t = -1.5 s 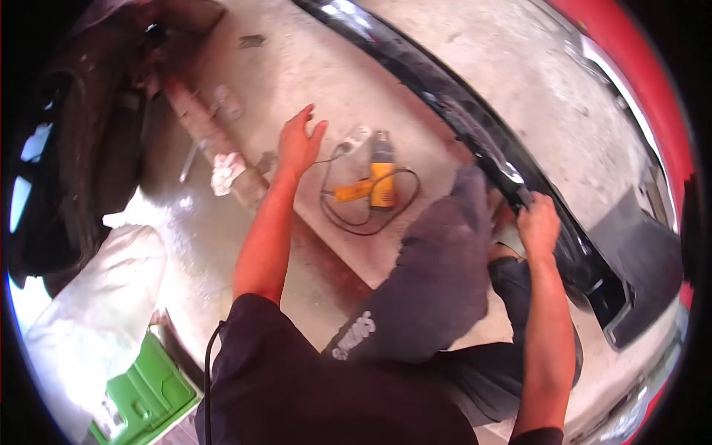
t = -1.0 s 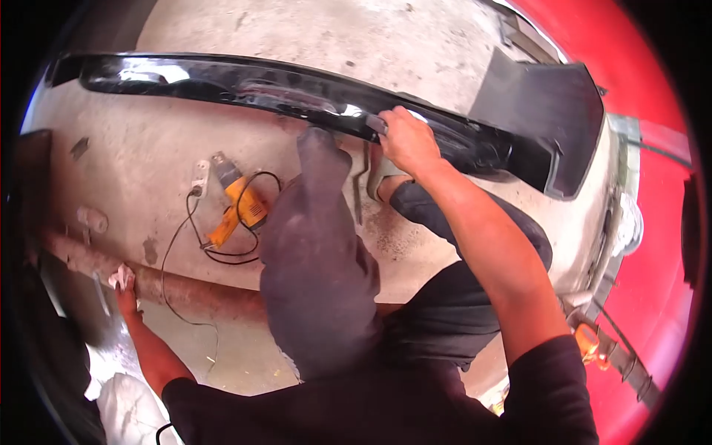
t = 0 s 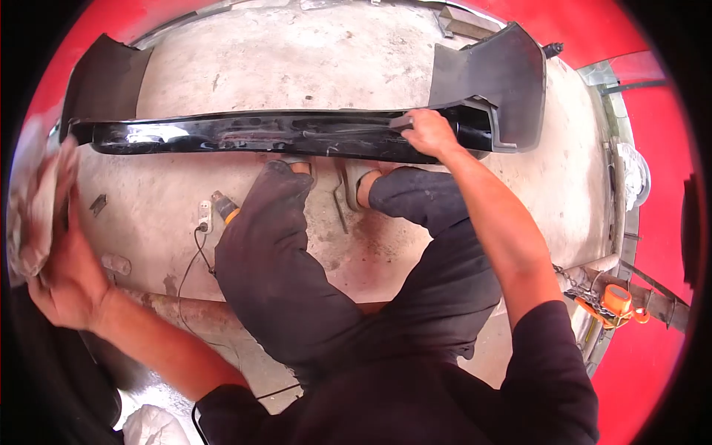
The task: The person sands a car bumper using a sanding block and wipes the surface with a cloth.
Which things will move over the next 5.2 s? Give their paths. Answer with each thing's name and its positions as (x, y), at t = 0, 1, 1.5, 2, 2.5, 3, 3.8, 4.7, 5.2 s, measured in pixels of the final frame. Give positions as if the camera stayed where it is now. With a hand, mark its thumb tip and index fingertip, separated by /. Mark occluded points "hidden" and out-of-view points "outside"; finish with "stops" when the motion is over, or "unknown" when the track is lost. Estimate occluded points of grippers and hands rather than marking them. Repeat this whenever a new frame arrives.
dark sanding block: (400, 122) (378, 140) (344, 136) (321, 138) (327, 133) (404, 143) (400, 145) (402, 142) (315, 137)
white cloth: (39, 211) (353, 159) (331, 154) (398, 150) (384, 166) (392, 169) (374, 165) (387, 162) (372, 155)
right hand: (409, 132)/(406, 122) (390, 144)/(386, 140) (349, 142)/(349, 138) (327, 145)/(330, 137) (334, 143)/(336, 135) (409, 150)/(410, 140) (405, 154)/(403, 142) (405, 155)/(402, 137) (325, 148)/(318, 128)

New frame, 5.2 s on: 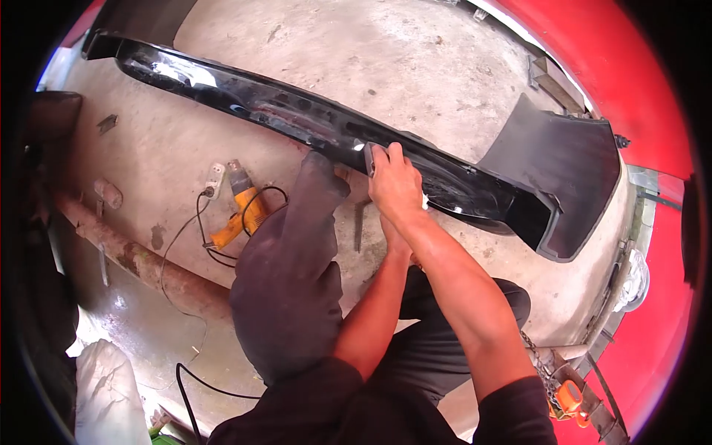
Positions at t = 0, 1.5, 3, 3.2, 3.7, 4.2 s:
dark sanding block: (372, 157) (412, 177) (402, 163) (398, 160) (383, 155) (379, 149)
white cloth: (424, 201) (396, 196) (397, 195) (398, 195) (384, 197) hidden
left hand: (405, 190)/(399, 187) (414, 197)/(407, 196) (420, 202)/(410, 198) (417, 201)/(408, 197) (394, 190)/(389, 189) (398, 192)/(396, 186)
right hand: (378, 174)/(379, 149) (417, 198)/(420, 175) (401, 177)/(409, 152) (396, 175)/(404, 149) (383, 171)/(393, 147) (378, 164)/(391, 146)

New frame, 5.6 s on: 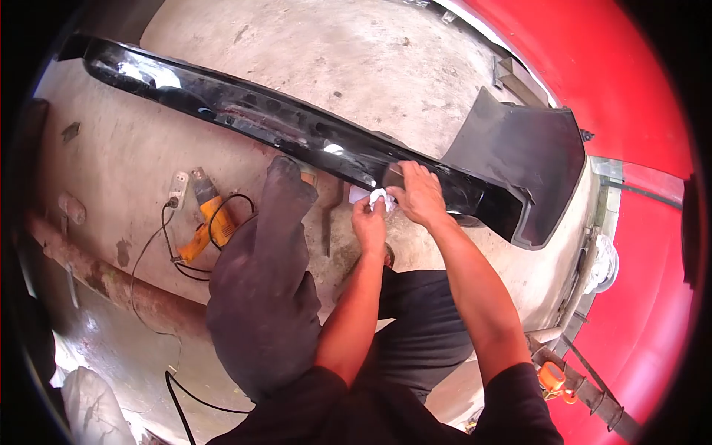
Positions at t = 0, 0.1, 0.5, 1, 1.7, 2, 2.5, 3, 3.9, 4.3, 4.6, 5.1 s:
dark sanding block: (394, 177) (371, 165) (326, 146) (422, 191) (345, 153) (335, 149) (420, 189) (389, 173) (329, 149) (423, 187) stops
white cloth: (373, 197) (365, 197) (372, 198) (380, 200) (350, 192) (355, 193) (362, 194) (360, 191) (364, 194) (366, 195) (366, 194) (379, 176)
left hand: (381, 198)/(373, 196) (381, 199)/(374, 197) (381, 203)/(385, 195) (383, 198)/(376, 196) (358, 189)/(353, 187) (362, 189)/(357, 185) (360, 190)/(361, 190) (362, 191)/(361, 188) (355, 190)/(365, 184) (365, 193)/(363, 192) (367, 192)/(365, 190) (379, 172)/(371, 167)
right hand: (392, 190)/(400, 166) (370, 180)/(379, 155) (328, 162)/(336, 140) (419, 204)/(429, 182) (346, 169)/(354, 146) (339, 166)/(348, 145) (416, 203)/(426, 181) (387, 187)/(394, 161) (334, 167)/(339, 145) (420, 202)/(430, 179) stops

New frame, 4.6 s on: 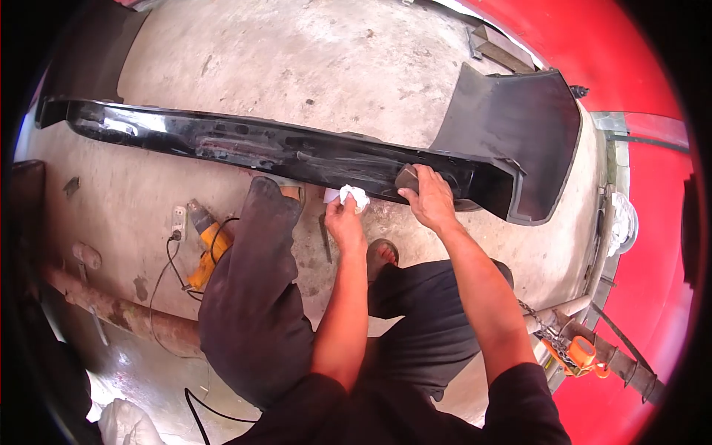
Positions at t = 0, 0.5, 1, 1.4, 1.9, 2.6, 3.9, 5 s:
dark sanding block: (407, 179) (406, 179) (469, 234) (465, 227) (468, 226) (464, 229) (412, 189) (275, 163)
white cloth: (349, 197) (353, 177) (394, 200) (342, 194) (450, 188) (403, 169) (362, 186) (341, 205)
left hand: (349, 194)/(348, 193) (352, 174)/(344, 170) (437, 205)/(442, 191) (337, 158)/(341, 145) (450, 190)/(447, 174) (399, 194)/(392, 172) (360, 203)/(345, 191) (354, 194)/(328, 190)
right hand: (403, 192)/(413, 168) (404, 191)/(415, 169) (464, 229)/(471, 215) (462, 222)/(467, 210) (467, 219)/(472, 211) (462, 222)/(469, 214) (407, 199)/(419, 176) (275, 175)/(277, 147)

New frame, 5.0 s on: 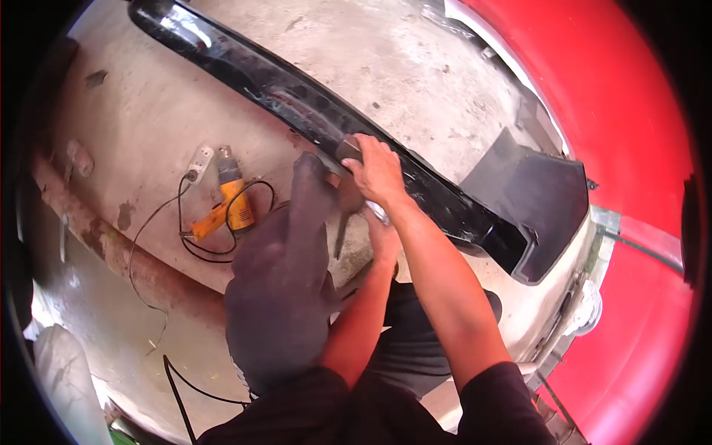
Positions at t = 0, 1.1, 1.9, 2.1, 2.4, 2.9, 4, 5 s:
dark sanding block: (349, 149) (502, 280) (500, 277) (504, 279) (501, 272) (505, 269) (507, 270) (471, 277)
white cloth: (377, 210) (408, 178) (380, 148) (412, 180) (450, 223) (377, 147) (381, 171) (85, 328)
left hand: (394, 205)/(369, 192) (408, 189)/(399, 172) (366, 153)/(370, 141) (407, 191)/(411, 179) (450, 236)/(455, 228) (364, 151)/(377, 136) (361, 170)/(371, 155) (71, 311)/(65, 296)
right hand: (346, 160)/(356, 135) (500, 281)/(509, 269) (500, 278)/(508, 266) (503, 276)/(512, 264) (502, 269)/(511, 258) (509, 264)/(515, 254) (511, 265)/(516, 255) (467, 279)/(480, 263)

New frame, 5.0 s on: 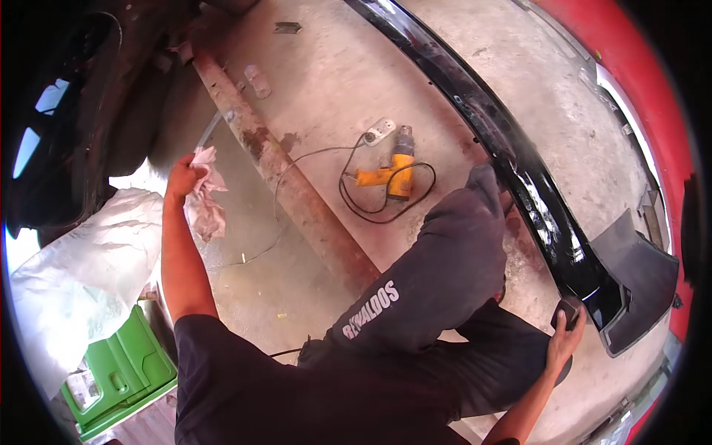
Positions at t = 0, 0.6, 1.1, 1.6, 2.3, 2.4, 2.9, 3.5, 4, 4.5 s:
dark sanding block: (567, 313) (569, 299) (562, 256) (550, 221) (526, 176) (523, 174) (527, 165) (521, 174) (516, 177) (511, 182)
white cloth: (206, 194) (258, 156) (265, 155) stops
left hand: (204, 171)/(206, 159) (264, 164)/(262, 162) (266, 144)/(248, 135) (416, 205)/(414, 177) (503, 150)/(500, 123) (513, 159)/(512, 136) (539, 166)/(537, 156) (520, 186)/(520, 162) (522, 184)/(512, 167) (530, 179)/(521, 171)
right hand: (564, 312)/(578, 304) (561, 302)/(577, 291) (556, 261)/(570, 252) (545, 229)/(556, 213) (522, 184)/(530, 167) (519, 182)/(528, 164) (543, 166)/(535, 157) (576, 256)/(584, 251) (583, 243)/(584, 245) (583, 243)/(585, 246)

